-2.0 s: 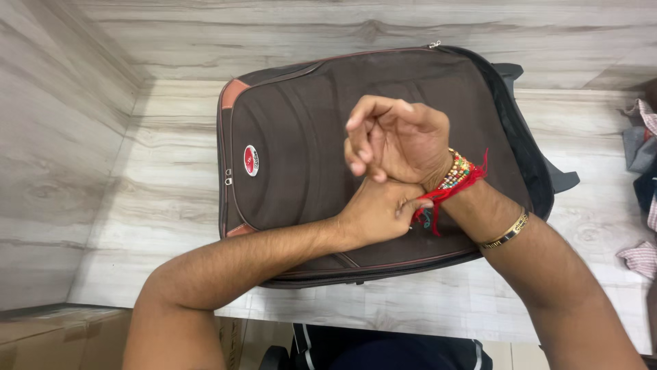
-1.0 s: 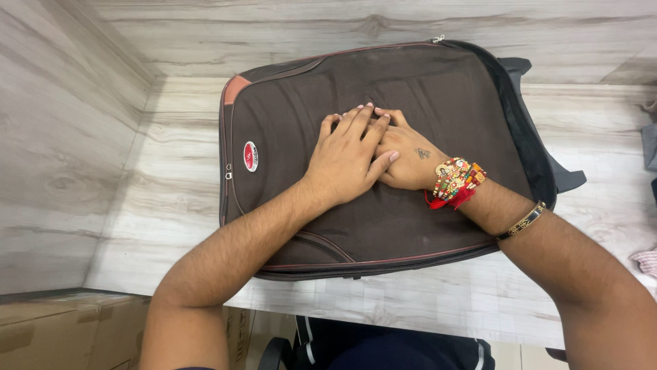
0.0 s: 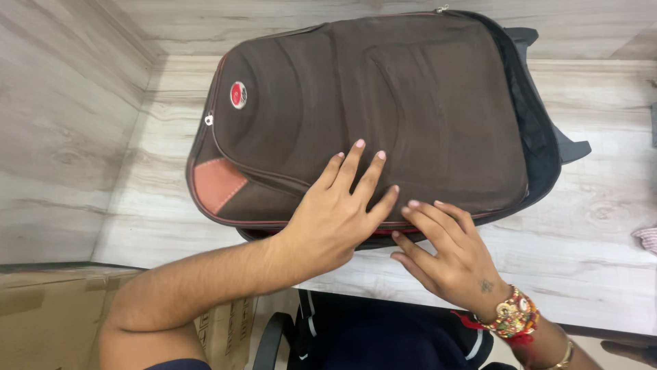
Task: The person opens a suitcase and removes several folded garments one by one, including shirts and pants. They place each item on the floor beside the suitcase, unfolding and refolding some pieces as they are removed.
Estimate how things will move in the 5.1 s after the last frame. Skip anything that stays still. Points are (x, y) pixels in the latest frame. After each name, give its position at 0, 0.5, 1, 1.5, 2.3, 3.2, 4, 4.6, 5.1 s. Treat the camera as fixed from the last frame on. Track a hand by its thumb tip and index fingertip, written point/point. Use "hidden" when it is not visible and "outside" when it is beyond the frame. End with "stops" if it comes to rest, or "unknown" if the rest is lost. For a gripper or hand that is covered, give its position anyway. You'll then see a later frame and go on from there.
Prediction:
brown suitcase: (380, 128) (346, 137) (271, 226) (207, 195) (218, 181) stops
light grey T-shirt: hidden (422, 146) (422, 146) (270, 121) (277, 126) (565, 172) (593, 228) outside outside
left hand: (361, 211)/(402, 182) outside (125, 114)/(104, 89) (305, 182)/(302, 147) (314, 161)/(312, 148) outside/(599, 4) (441, 115)/(439, 109) outside outside
right hand: (396, 259)/(398, 238) (370, 241)/(393, 230) (372, 253)/(400, 247) (301, 179)/(317, 178) (417, 142)/(379, 155) (621, 169)/(600, 151) outside outside outside

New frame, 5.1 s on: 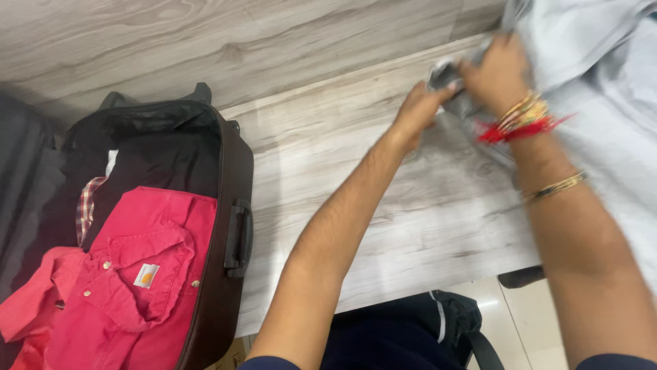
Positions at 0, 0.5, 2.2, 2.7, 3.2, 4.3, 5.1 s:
light grey T-shirt: (595, 113) (545, 151) stops
red button-up shirt: (128, 283) (128, 283) (139, 218) (474, 209) (416, 200) (384, 201) (385, 186)
left hand: (453, 85)/(435, 77) (337, 136)/(332, 113) outside (321, 157)/(322, 115) (222, 108)/(237, 90) (303, 154)/(304, 148) (319, 156)/(315, 157)
right hand: (451, 76)/(491, 45) (346, 155)/(338, 141) unknown

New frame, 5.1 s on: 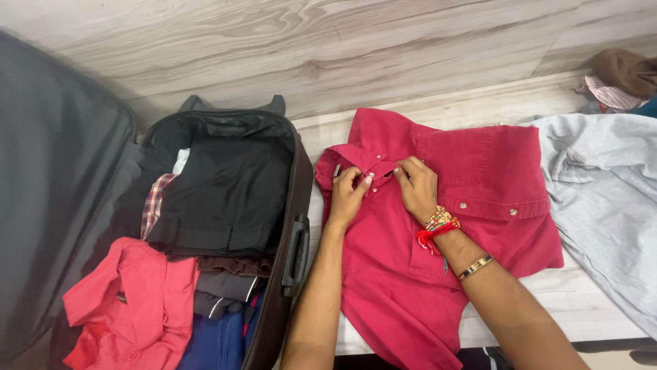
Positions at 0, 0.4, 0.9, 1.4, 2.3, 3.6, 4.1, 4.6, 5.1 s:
red button-up shirt: (436, 216) (432, 219) (431, 221) (426, 221) (426, 225) (414, 223) (405, 225) (407, 227) (395, 222)
left hand: (369, 177)/(363, 177) (370, 181)/(362, 175) (374, 185)/(370, 181) (357, 184)/(353, 172) (383, 190)/(380, 188) (388, 188)/(387, 186) (396, 194)/(392, 179) (401, 195)/(396, 198) (387, 193)/(387, 182)
right hand: (396, 168)/(397, 166) (390, 178)/(390, 169) (379, 180)/(382, 178) (400, 165)/(399, 167) (385, 182)/(383, 180) (395, 182)/(397, 179) (410, 154)/(406, 158) (398, 189)/(401, 181) (431, 144)/(429, 148)

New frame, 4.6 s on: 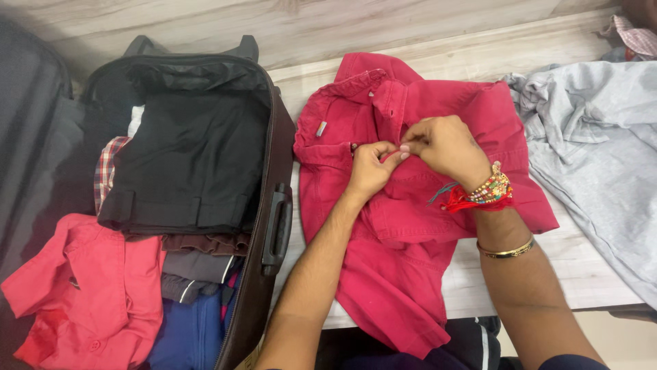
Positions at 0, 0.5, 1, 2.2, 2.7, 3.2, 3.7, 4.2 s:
red button-up shirt: (411, 190) (399, 186) (397, 188) (396, 188) (383, 195) (379, 195) (377, 200) (370, 203)
left hand: (405, 153)/(399, 157) (391, 150)/(393, 138) (414, 154)/(392, 162) (422, 157)/(409, 148) (413, 156)/(413, 156) (394, 151)/(389, 151) (370, 157)/(368, 160) (415, 174)/(393, 154)
right hand: (405, 147)/(408, 137) (453, 92)/(449, 97) (415, 143)/(429, 133) (451, 118)/(446, 101) (420, 132)/(417, 134) (409, 145)/(406, 149) (425, 117)/(419, 122) (424, 116)/(413, 116)

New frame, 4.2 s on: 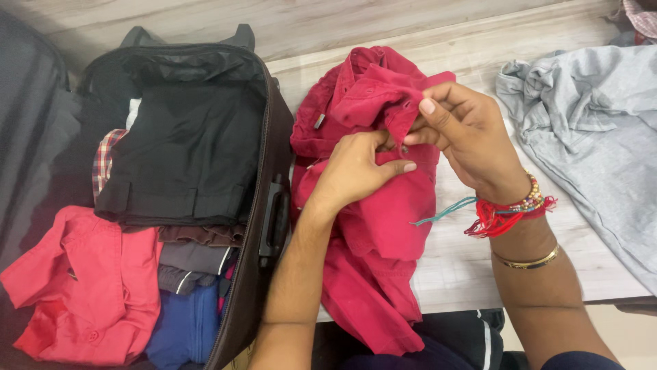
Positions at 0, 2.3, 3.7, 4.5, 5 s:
red button-up shirt: (370, 195) (463, 221) (521, 222) outside outside
left hand: (415, 165)/(393, 146) (390, 164)/(392, 152) outside outside (650, 259)/(608, 238)
right hand: (424, 105)/(413, 106) (625, 79)/(595, 103) (481, 191)/(573, 61) unknown

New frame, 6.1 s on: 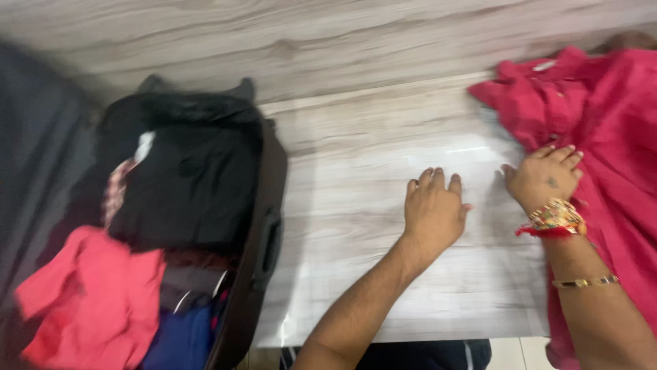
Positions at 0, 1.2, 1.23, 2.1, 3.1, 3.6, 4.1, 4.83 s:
brown suitcase: (144, 231) (153, 244) (154, 245) (141, 226) stops
black pants: (187, 190) (200, 185) (199, 185) (472, 174) (439, 217) (399, 242) (398, 238) (391, 231)
left hand: (465, 205)/(453, 174) (257, 281)/(233, 297) (257, 281)/(231, 294) (467, 204)/(451, 156) (376, 208)/(388, 186) (397, 193)/(398, 187) (409, 190)/(408, 176) (402, 174)/(391, 180)
right hand: (504, 160)/(544, 144) (210, 216)/(206, 202) (206, 213)/(202, 199) (584, 92)/(585, 87) (617, 177)/(600, 178) (433, 180)/(452, 185) (414, 183)/(421, 182) (470, 170)/(455, 179)

